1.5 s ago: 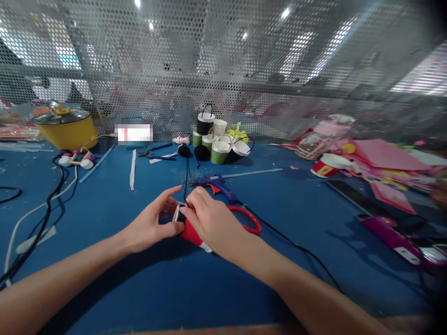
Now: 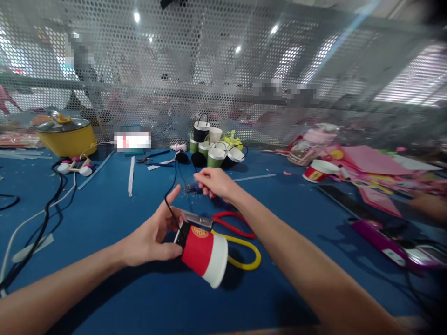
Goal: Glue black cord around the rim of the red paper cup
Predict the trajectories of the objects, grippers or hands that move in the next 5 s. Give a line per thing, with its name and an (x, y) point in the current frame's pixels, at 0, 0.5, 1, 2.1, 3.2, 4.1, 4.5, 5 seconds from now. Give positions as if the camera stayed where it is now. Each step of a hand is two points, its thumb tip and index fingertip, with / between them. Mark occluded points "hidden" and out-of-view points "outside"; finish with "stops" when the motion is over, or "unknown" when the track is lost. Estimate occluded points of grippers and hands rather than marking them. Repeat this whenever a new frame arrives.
red paper cup: (200, 251) (194, 232) (190, 228) (184, 220) (186, 218) (187, 225) stops
blue hot glue gun: (198, 189) (210, 187) (223, 195) (223, 226) (224, 229) (224, 222) (221, 213) (223, 222)
black cord: (168, 192) (160, 194) (159, 194) (154, 189) stops
left hand: (188, 248)/(181, 186) (182, 231)/(168, 178) (174, 229)/(167, 178) (172, 224)/(163, 174) (173, 225)/(163, 174) (174, 229)/(167, 175) (173, 233)/(170, 177) (174, 230)/(167, 175)
right hand: (195, 178)/(197, 185) (215, 197)/(214, 190) (213, 206)/(215, 213) (218, 228)/(220, 233) (221, 232)/(216, 233) (222, 228)/(224, 234) (219, 219)/(224, 225) (222, 227)/(225, 235)

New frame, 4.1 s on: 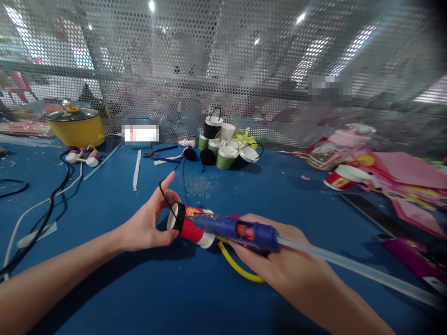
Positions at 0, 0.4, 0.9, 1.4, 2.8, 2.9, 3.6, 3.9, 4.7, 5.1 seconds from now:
red paper cup: (192, 228) (195, 229) (192, 229) (193, 222) (194, 227) (194, 228) (199, 238) (202, 242) (204, 237) (193, 240)
blue hot glue gun: (237, 231) (234, 220) (236, 231) (235, 238) (215, 186) (219, 193) stops
black cord: (161, 186) (163, 187) (161, 186) (162, 186) (161, 185) (161, 185) (194, 187) (190, 188) (198, 185) (188, 189)
left hand: (178, 231)/(174, 172) (177, 235)/(177, 174) (178, 231)/(174, 172) (178, 229)/(175, 171) (177, 230)/(172, 171) (178, 232)/(173, 172) (180, 240)/(179, 175) (182, 246)/(181, 176) (181, 227)/(185, 189) (188, 233)/(187, 199)
right hand: (232, 236)/(234, 242) (229, 225)/(235, 232) (232, 234)/(235, 243) (233, 240)/(229, 244) (216, 186)/(221, 189) (203, 184)/(206, 188) (187, 200)/(202, 208) (186, 202)/(202, 210) (195, 199)/(204, 210) (184, 210)/(189, 212)

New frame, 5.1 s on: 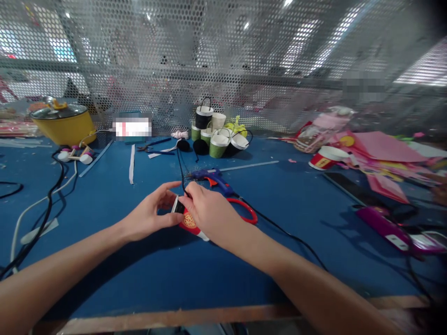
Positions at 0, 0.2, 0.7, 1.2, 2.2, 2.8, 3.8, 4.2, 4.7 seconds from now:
red paper cup: (190, 221) (188, 223) (199, 223) (199, 223) (187, 206) (185, 206) (186, 204) (186, 204) (188, 208)
blue hot glue gun: (212, 178) (212, 178) (212, 178) (212, 178) (224, 183) (225, 201) (225, 210) (226, 210) (225, 199)
left hand: (185, 216)/(183, 186) (183, 214)/(181, 186) (186, 224)/(182, 175) (185, 224)/(190, 194) (177, 209)/(179, 178) (176, 208)/(178, 178) (176, 211)/(180, 176) stops
right hand: (180, 196)/(184, 198) (178, 199)/(183, 200) (184, 181)/(191, 188) (213, 160)/(213, 169) (216, 197)/(215, 202) (217, 206)/(220, 211) (222, 211)/(227, 218) (225, 213)/(227, 219) (225, 204)/(227, 210)

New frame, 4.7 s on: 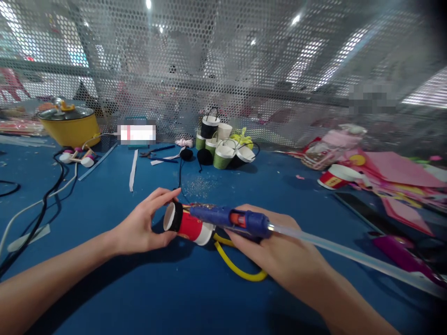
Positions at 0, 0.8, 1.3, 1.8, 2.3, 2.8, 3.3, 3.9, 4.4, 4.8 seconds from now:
red paper cup: (189, 225) (189, 226) (187, 221) (188, 225) (188, 221) (185, 218) (193, 232) (196, 239) (200, 245) (203, 246)
blue hot glue gun: (230, 220) (231, 219) (232, 232) (233, 222) (226, 198) (221, 186) (212, 189) (216, 192) (221, 195) (221, 195)
black cord: (180, 182) (180, 182) (181, 183) (181, 181) (179, 180) (179, 181) (178, 183) (197, 191) (191, 188) (191, 189)
left hand: (174, 229)/(185, 189) (173, 231)/(187, 190) (175, 228)/(182, 187) (172, 230)/(185, 188) (173, 228)/(180, 184) (172, 222)/(176, 181) (175, 238)/(185, 189) (181, 244)/(182, 184) (180, 250)/(189, 193) (181, 253)/(193, 197)
right hand: (230, 225)/(233, 232) (230, 224)/(233, 231) (232, 236)/(230, 242) (231, 227)/(235, 235) (220, 209)/(225, 213) (216, 197)/(221, 204) (216, 189)/(220, 200) (187, 207)/(200, 211) (186, 207)/(198, 214) (189, 204)/(200, 215)

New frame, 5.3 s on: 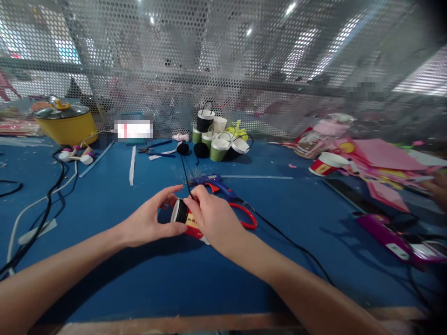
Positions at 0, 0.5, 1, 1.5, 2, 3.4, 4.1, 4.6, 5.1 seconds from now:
red paper cup: (191, 222) (190, 224) (194, 223) (186, 227) (177, 229) (184, 216) (183, 213) (181, 209) (181, 209)
blue hot glue gun: (215, 182) (215, 182) (215, 182) (215, 182) (215, 182) (216, 169) (223, 196) (217, 209) (217, 216)
black cord: (186, 179) (184, 181) (185, 179) (180, 180) (182, 180) (177, 177) stops
left hand: (186, 225)/(184, 188) (183, 221)/(183, 191) (186, 224)/(184, 189) (176, 225)/(179, 194) (169, 220)/(176, 197) (172, 219)/(177, 198) (171, 217)/(174, 199) (171, 214)/(169, 197) (172, 215)/(169, 196)
right hand: (187, 198)/(190, 205) (184, 201)/(187, 207) (185, 197)/(191, 205) (193, 185)/(194, 190) (224, 179)/(222, 173) (220, 180)/(221, 184) (215, 211)/(228, 224) (215, 218)/(216, 225) (214, 221)/(216, 225)

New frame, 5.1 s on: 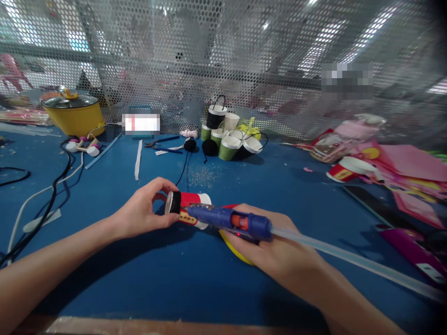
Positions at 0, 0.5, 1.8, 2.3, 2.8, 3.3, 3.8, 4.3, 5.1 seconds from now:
red paper cup: (188, 208) (188, 208) (191, 218) (189, 211) (190, 215) (192, 218) (192, 216) (194, 220) (197, 228)
blue hot glue gun: (230, 221) (233, 222) (232, 209) (233, 224) (235, 218) (230, 204) (226, 170) (226, 176) hidden
black cord: (182, 173) (183, 174) (184, 176) (182, 174) (182, 175) (184, 177) (184, 176) (185, 172) (196, 185)
left hand: (178, 214)/(176, 194) (177, 215)/(177, 195) (174, 225)/(181, 206) (177, 219)/(177, 197) (177, 222)/(180, 199) (175, 225)/(182, 206) (175, 224)/(180, 207) (176, 229)/(183, 212) (181, 236)/(184, 206)
right hand: (224, 224)/(226, 229) (227, 227)/(227, 231) (229, 217)/(236, 223) (229, 227)/(228, 232) (231, 223)/(241, 235) (224, 212)/(229, 221) (222, 173)/(228, 186) (175, 181)/(187, 197) (189, 173)/(196, 181)

